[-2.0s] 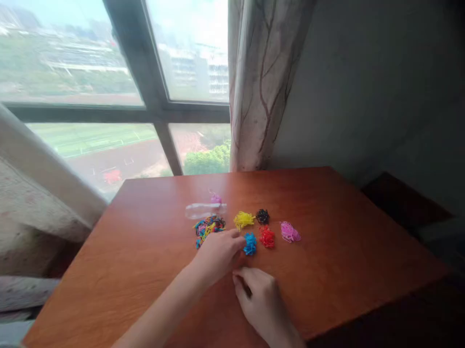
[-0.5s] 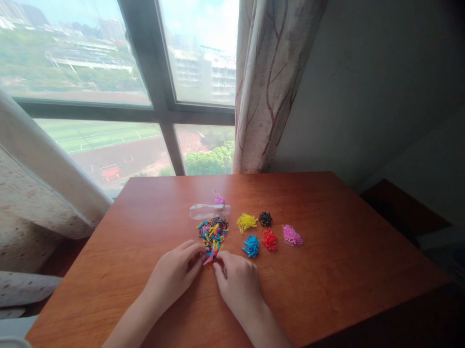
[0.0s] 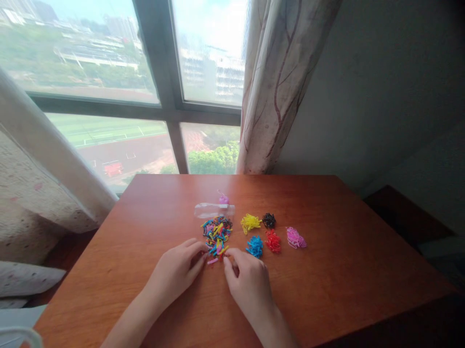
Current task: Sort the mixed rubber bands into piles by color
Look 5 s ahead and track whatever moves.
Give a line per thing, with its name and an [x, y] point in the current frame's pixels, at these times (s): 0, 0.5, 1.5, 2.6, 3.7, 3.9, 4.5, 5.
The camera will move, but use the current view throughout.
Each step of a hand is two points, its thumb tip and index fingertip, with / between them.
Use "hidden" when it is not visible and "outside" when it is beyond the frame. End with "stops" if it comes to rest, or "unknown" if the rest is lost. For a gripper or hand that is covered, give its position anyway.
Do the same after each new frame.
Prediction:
black rubber band: [223, 255] [224, 257] [271, 222] hidden hidden hidden hidden hidden
left hand: [204, 255]/[209, 259] [203, 255]/[209, 256] [206, 256]/[214, 256] [226, 238]/[230, 240] [219, 238]/[223, 233] [206, 249]/[211, 248] [206, 258]/[209, 259] [206, 257]/[210, 261]
right hand: [229, 260]/[224, 260] [229, 259]/[224, 260] [276, 225]/[272, 224] [242, 281]/[232, 281] [240, 279]/[231, 281] [241, 276]/[232, 278] [236, 265]/[231, 265] [235, 265]/[229, 267]

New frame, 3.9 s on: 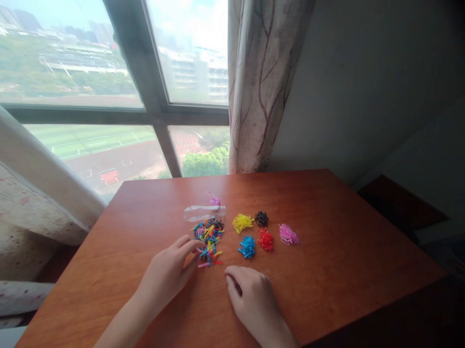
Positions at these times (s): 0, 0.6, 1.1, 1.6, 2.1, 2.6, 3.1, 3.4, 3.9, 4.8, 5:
red rubber band: [219, 263] [219, 262] [217, 262] [261, 246] hidden hidden hidden hidden hidden hidden hidden
pink rubber band: [203, 266] [203, 266] [203, 266] [203, 266] [203, 266] [203, 266] [203, 266] [202, 265] [202, 259] [219, 267] [227, 266]
left hand: [196, 254]/[203, 252] [197, 263]/[201, 264] [197, 262]/[202, 265] [197, 263]/[202, 266] [198, 264]/[201, 268] [198, 265]/[202, 269] [197, 266]/[203, 269] [195, 266]/[200, 270] [192, 263]/[198, 264] [205, 268]/[211, 267] [206, 267]/[208, 271]
right hand: [234, 278]/[225, 281] [229, 267]/[224, 267] [228, 267]/[222, 270] [262, 252]/[260, 254] [276, 248]/[274, 250] [241, 264]/[235, 268] [226, 276]/[223, 285] [225, 276]/[220, 281] [224, 274]/[217, 274] [228, 272]/[222, 276] [236, 271]/[230, 276]

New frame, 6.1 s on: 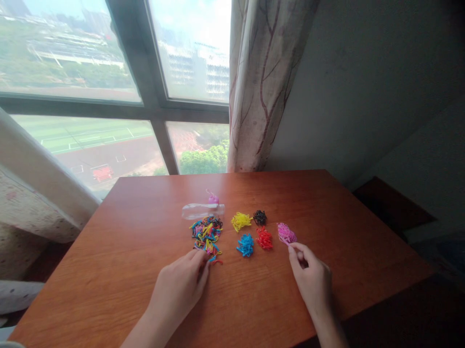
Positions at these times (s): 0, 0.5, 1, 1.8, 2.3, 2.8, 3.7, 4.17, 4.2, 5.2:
blue rubber band: hidden [206, 256] [214, 258] [248, 236] hidden hidden hidden hidden hidden hidden
red rubber band: [217, 261] [217, 261] [217, 261] [217, 261] [217, 261] [217, 261] [217, 262] [258, 241] [260, 239] hidden
left hand: [206, 262]/[205, 268] [199, 262]/[201, 264] [208, 261]/[210, 263] [242, 240]/[243, 241] [205, 240]/[206, 239] [194, 250]/[197, 250] [194, 265]/[196, 270] [194, 266]/[198, 270] [194, 266]/[198, 270] [195, 262]/[199, 263]
right hand: [292, 250]/[290, 249] [297, 238]/[296, 240] [262, 255]/[258, 257] [255, 266]/[247, 269] [252, 267]/[246, 270] [231, 268]/[225, 274] [227, 265]/[223, 269] [258, 247]/[256, 251] [262, 245]/[259, 249] [242, 266]/[237, 271]

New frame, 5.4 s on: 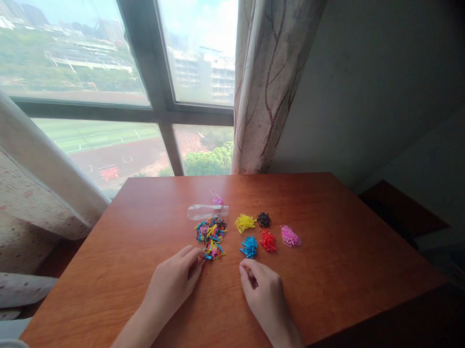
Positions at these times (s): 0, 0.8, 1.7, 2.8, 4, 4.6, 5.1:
blue rubber band: [208, 257] [242, 246] hidden hidden hidden hidden hidden
black rubber band: hidden hidden hidden hidden [210, 267] [217, 264] [268, 217]
left hand: [199, 261]/[203, 263] [236, 247]/[239, 253] [206, 246]/[209, 247] [196, 264]/[201, 268] stops
right hand: [245, 267]/[240, 272] [244, 277]/[238, 286] [242, 278]/[235, 284] [224, 265]/[216, 261] [220, 270]/[215, 274] [226, 265]/[220, 269] [273, 219]/[271, 223]

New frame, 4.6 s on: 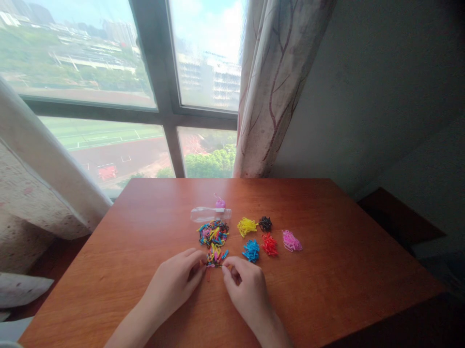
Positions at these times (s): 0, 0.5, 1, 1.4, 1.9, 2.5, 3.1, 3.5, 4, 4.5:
black rubber band: [219, 267] [270, 221] hidden hidden hidden hidden hidden hidden hidden hidden
yellow rubber band: hidden [222, 267] [222, 267] [222, 267] [222, 267] [222, 267] [226, 265] [242, 226] hidden hidden
left hand: [200, 266]/[203, 271] [200, 268]/[202, 272] [200, 267]/[204, 271] [201, 267]/[204, 271] [201, 266]/[203, 270] [212, 267]/[218, 268] [215, 265]/[220, 271] [236, 229]/[236, 235] [234, 226]/[235, 230] [201, 257]/[206, 260]
right hand: [228, 268]/[223, 272] [275, 223]/[273, 227] [271, 230]/[268, 231] [240, 267]/[233, 272] [237, 274]/[231, 279] [236, 276]/[230, 281] [236, 276]/[232, 283] [236, 276]/[230, 281] [237, 277]/[230, 281] [233, 273]/[230, 278]

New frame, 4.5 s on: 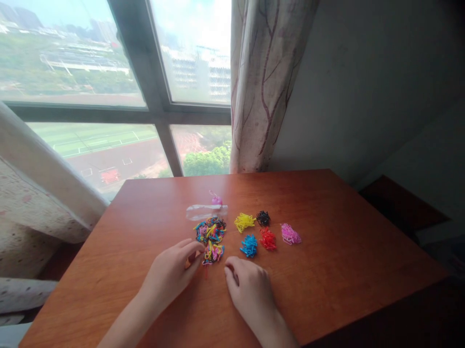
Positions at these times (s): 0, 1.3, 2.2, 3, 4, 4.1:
red rubber band: [206, 273] [206, 273] [212, 266] [258, 243] hidden hidden
left hand: [198, 256]/[204, 258] [197, 264]/[202, 267] [201, 268]/[211, 266] [197, 261]/[205, 255] [196, 268]/[203, 268] [198, 269]/[205, 271]
right hand: [231, 269]/[228, 275] [222, 263]/[216, 265] [220, 264]/[214, 265] [258, 248]/[255, 248] [242, 260]/[236, 262] [238, 264]/[232, 266]

